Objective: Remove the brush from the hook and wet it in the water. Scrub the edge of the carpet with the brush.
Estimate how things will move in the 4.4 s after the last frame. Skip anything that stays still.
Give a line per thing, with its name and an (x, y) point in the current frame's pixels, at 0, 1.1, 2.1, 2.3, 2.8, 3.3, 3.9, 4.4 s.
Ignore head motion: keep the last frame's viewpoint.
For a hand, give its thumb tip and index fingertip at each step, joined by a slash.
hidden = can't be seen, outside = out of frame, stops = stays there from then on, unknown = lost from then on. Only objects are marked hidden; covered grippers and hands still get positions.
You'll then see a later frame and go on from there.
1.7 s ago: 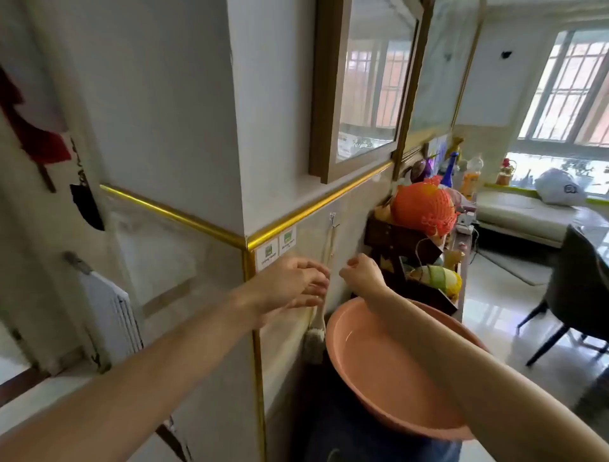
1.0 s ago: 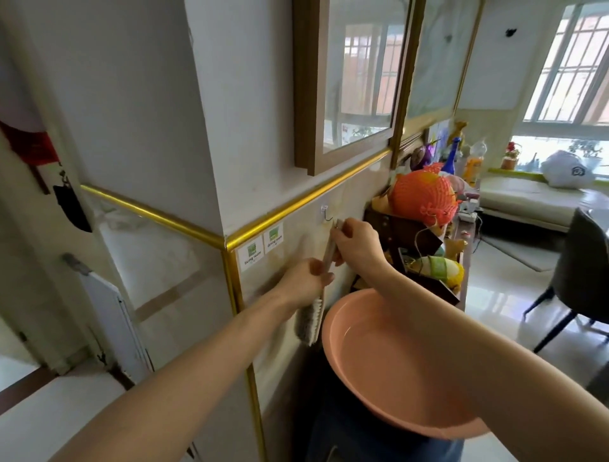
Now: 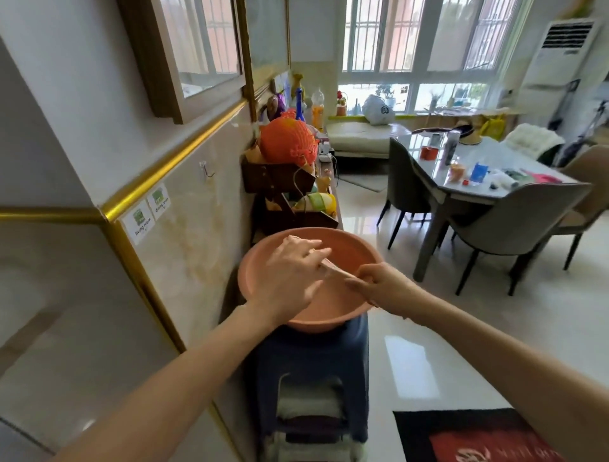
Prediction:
white long-handled scrub brush: (333, 269) (329, 259) (470, 332) (589, 442) outside outside (429, 461) outside
left hand: (320, 278)/(326, 251) (300, 317)/(289, 317) (437, 354)/(426, 347) (524, 449)/(511, 442) outside outside/(414, 456) outside/(411, 439) outside/(411, 436)
right hand: (341, 276)/(344, 287) (339, 267)/(332, 263) (482, 351)/(471, 340) outside outside outside outside/(431, 461) outside/(434, 461)

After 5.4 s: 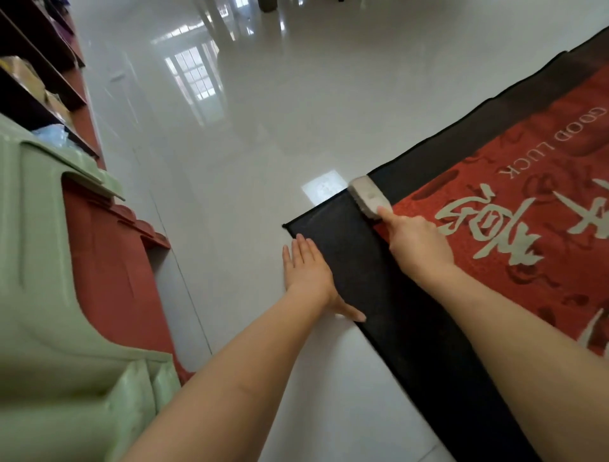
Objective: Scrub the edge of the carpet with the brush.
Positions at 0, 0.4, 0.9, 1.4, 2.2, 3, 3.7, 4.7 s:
white long-handled scrub brush: (377, 205) (329, 235) (339, 225) (349, 216) (362, 292) (373, 321) (375, 248) (382, 277)
left hand: (361, 319)/(305, 235) (361, 319)/(304, 239) (361, 320)/(293, 245) (343, 286)/(294, 247) (306, 234)/(303, 224) (311, 236)/(298, 224) (358, 279)/(323, 223) (337, 242)/(323, 229)
right hand: (400, 228)/(379, 204) (348, 260)/(325, 236) (359, 251)/(336, 226) (371, 225)/(357, 202) (368, 248)/(397, 261) (380, 275)/(401, 279) (405, 266)/(391, 236) (423, 278)/(381, 258)

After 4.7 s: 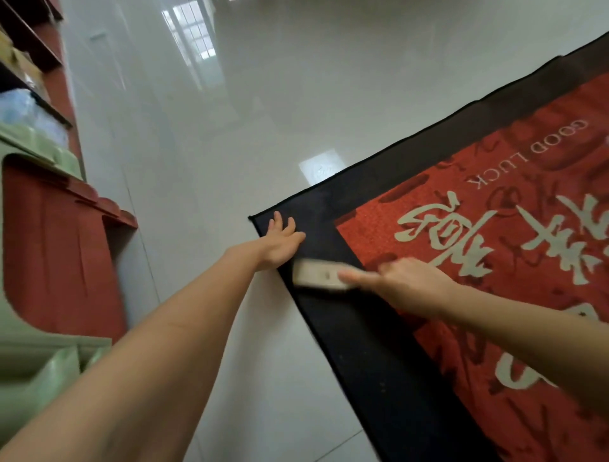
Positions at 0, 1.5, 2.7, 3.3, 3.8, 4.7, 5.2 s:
white long-handled scrub brush: (335, 276) (345, 230) (383, 338) (378, 399) (355, 350) (394, 424) (476, 347)
left hand: (300, 236)/(291, 221) (323, 222)/(322, 198) (349, 256)/(330, 208) (341, 283)/(335, 243) (327, 285)/(327, 245) (363, 338)/(374, 295) (372, 370)/(375, 302)
right hand: (373, 279)/(335, 258) (364, 207)/(380, 218) (388, 302)/(418, 316) (383, 347)/(416, 360) (376, 323)/(406, 342) (430, 405)/(446, 422) (489, 371)/(487, 386)

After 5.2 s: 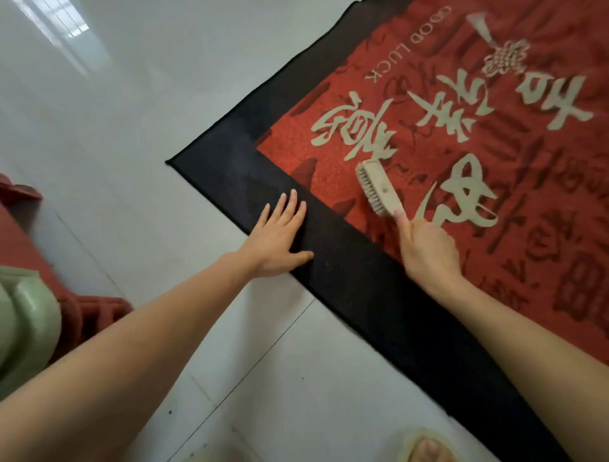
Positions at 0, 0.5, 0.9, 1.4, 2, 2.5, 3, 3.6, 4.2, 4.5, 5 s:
white long-handled scrub brush: (387, 200) (340, 292) (335, 280) (335, 286) (338, 292) (319, 224) (352, 240) (367, 267) (385, 274) (356, 253) (352, 247)
left hand: (315, 252)/(303, 196) (330, 295)/(285, 209) (330, 296)/(286, 208) (331, 302)/(287, 209) (331, 302)/(288, 209) (322, 276)/(265, 197) (321, 281)/(269, 201) (318, 281)/(292, 202) (323, 298)/(298, 207) stops
right hand: (398, 211)/(403, 230) (362, 324)/(339, 278) (353, 310)/(331, 266) (346, 320)/(330, 273) (352, 327)/(331, 279) (336, 254)/(313, 218) (372, 270)/(350, 229) (388, 302)/(370, 251) (393, 311)/(383, 265) (369, 290)/(353, 246) (365, 282)/(342, 242)

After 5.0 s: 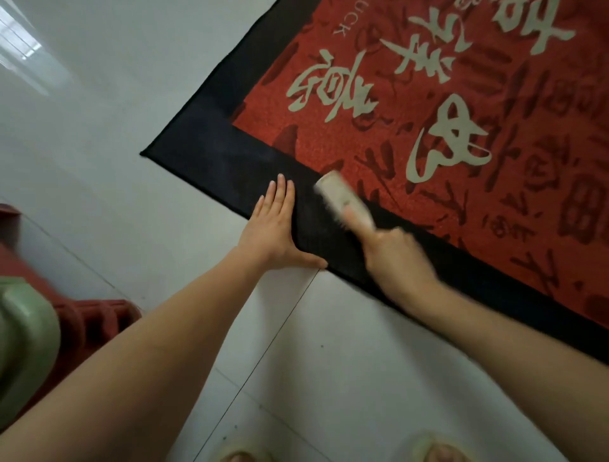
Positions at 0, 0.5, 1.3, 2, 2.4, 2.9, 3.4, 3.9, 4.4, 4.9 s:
white long-handled scrub brush: (351, 209) (359, 221) (327, 220) (366, 231) (399, 223) (359, 217) (388, 241) (381, 268) (384, 253) (297, 224)
left hand: (328, 263)/(289, 177) (327, 264)/(290, 176) (330, 271)/(288, 177) (355, 256)/(318, 175) (356, 264)/(320, 175) (350, 263)/(316, 173) (346, 265)/(319, 177) (325, 224)/(325, 188) (323, 224)/(323, 187) (266, 207)/(255, 174)
right hand: (370, 242)/(339, 205) (380, 255)/(345, 219) (337, 245)/(316, 214) (384, 258)/(362, 213) (408, 258)/(394, 212) (372, 252)/(355, 204) (409, 275)/(382, 230) (391, 296)/(371, 255) (391, 284)/(372, 246) (319, 256)/(295, 214)

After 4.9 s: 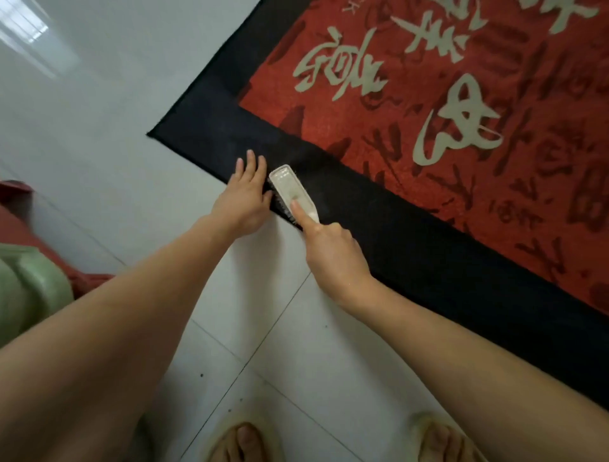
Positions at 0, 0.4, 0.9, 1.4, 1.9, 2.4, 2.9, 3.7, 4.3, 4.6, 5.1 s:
white long-handled scrub brush: (300, 204) (278, 176) (294, 197) (339, 237) (344, 187) (416, 266) (388, 253) (409, 240) (531, 309) (463, 270) (491, 285)
left hand: (270, 187)/(259, 154) (243, 177)/(234, 144) (227, 174)/(208, 153) (278, 177)/(283, 159) (281, 179)/(272, 157) (344, 219)/(362, 187) (368, 220)/(382, 185) (395, 268)/(391, 192) (409, 299)/(393, 196) (401, 295)/(382, 194) (406, 295)/(386, 194)
right hand: (321, 235)/(299, 194) (299, 188)/(273, 153) (301, 162)/(331, 172) (347, 201)/(378, 209) (370, 170)/(386, 182) (406, 278)/(392, 304) (381, 278)/(384, 240) (404, 277)/(405, 229) (522, 341)/(526, 299) (470, 307)/(467, 262) (477, 310)/(480, 277)

